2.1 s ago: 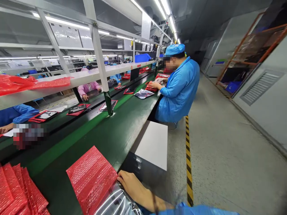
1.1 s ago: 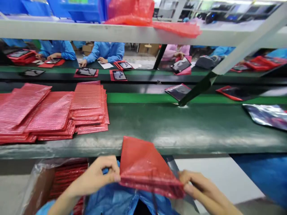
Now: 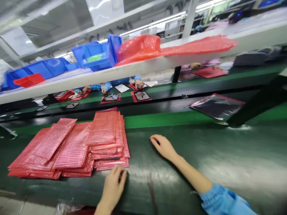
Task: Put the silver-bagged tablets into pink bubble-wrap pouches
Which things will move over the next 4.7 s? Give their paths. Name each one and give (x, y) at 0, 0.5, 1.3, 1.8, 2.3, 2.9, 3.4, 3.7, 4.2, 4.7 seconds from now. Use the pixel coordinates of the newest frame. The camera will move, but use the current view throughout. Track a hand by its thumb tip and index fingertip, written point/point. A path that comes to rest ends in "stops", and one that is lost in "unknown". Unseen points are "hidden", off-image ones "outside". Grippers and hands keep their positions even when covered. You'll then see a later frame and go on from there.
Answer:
pink bubble-wrap pouch: (217, 106) (214, 103) (205, 101) (201, 102) (191, 106) (181, 149) (175, 147) (175, 153) (174, 145) (165, 139)
silver-bagged tablet: (217, 107) (211, 104) (197, 101) (193, 102) (186, 103) (172, 141) (169, 139) (174, 137) (205, 143) (283, 206)
left hand: (124, 173)/(125, 175) (170, 165)/(173, 168) (169, 164)/(172, 168) unknown
right hand: (152, 139)/(150, 140) (206, 115)/(212, 110) (211, 105)/(224, 103) (222, 103)/(228, 105) (209, 103)/(206, 108) (178, 163)/(175, 168) (190, 149)/(198, 158) (201, 145)/(195, 151) (233, 155)/(224, 155) outside

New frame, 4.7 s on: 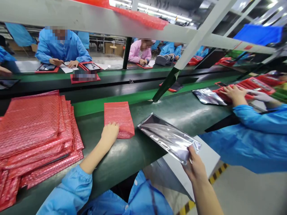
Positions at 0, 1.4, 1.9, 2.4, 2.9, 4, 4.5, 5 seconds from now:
pink bubble-wrap pouch: (118, 119) (120, 111) (118, 114) (109, 118) (117, 144) (126, 169) (135, 189) outside
silver-bagged tablet: (170, 138) (149, 142) (146, 137) (132, 157) (132, 190) (132, 211) hidden hidden
left hand: (116, 128)/(118, 128) (118, 126)/(119, 124) (118, 134)/(120, 133) (113, 132)/(114, 133) (119, 165)/(117, 160) (112, 209)/(108, 209) unknown
right hand: (188, 146)/(186, 147) (167, 146)/(159, 152) (163, 142)/(156, 142) (150, 166)/(141, 161) (138, 155)/(138, 146) unknown

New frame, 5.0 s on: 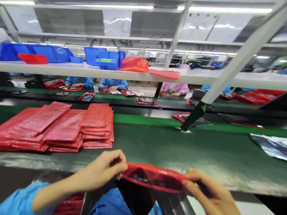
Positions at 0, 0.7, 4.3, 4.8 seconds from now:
pink bubble-wrap pouch: (154, 177) (102, 99) (93, 114) (93, 114)
pink bubble-wrap pouch: (188, 119) (188, 119) (158, 108) (155, 109)
silver-bagged tablet: (195, 120) (195, 120) (159, 109) (157, 109)
left hand: (129, 167)/(123, 170) (88, 95)/(84, 97) unknown

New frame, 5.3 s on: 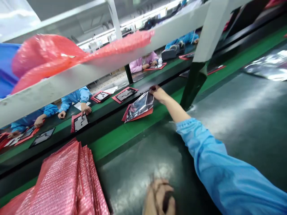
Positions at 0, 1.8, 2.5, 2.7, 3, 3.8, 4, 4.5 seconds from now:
pink bubble-wrap pouch: (138, 111) (151, 200) (131, 162) (128, 163) (133, 163) (139, 145) (133, 151) (142, 176)
silver-bagged tablet: (140, 106) hidden hidden outside outside (203, 196) (199, 198) outside

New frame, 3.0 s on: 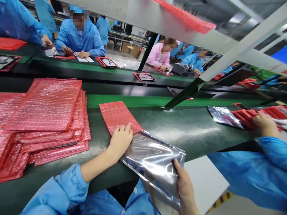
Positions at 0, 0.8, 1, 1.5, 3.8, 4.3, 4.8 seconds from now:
pink bubble-wrap pouch: (119, 118) (129, 110) (126, 110) (124, 126) (127, 198) (79, 65) (54, 106)
silver-bagged tablet: (152, 162) (153, 146) (151, 145) (126, 171) hidden hidden hidden
left hand: (127, 134)/(129, 132) (124, 132)/(124, 133) (130, 132)/(129, 136) (115, 143)/(115, 141) outside outside (44, 173)/(45, 164)
right hand: (173, 158)/(167, 163) (168, 151)/(160, 155) (165, 151)/(154, 151) (153, 172)/(147, 153) unknown

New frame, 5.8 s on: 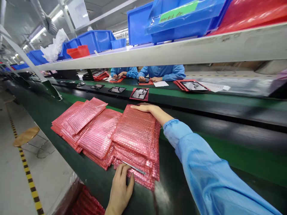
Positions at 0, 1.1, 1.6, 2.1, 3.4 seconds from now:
pink bubble-wrap pouch: hidden (134, 141) (136, 140) (137, 138) (164, 121)
stack of pink bubble-wrap pouches: (137, 148) (136, 153) (137, 150) (141, 147) (167, 131)
left hand: (130, 174)/(132, 169) (151, 182)/(150, 165) (151, 182)/(146, 167) (143, 176)/(140, 158) outside

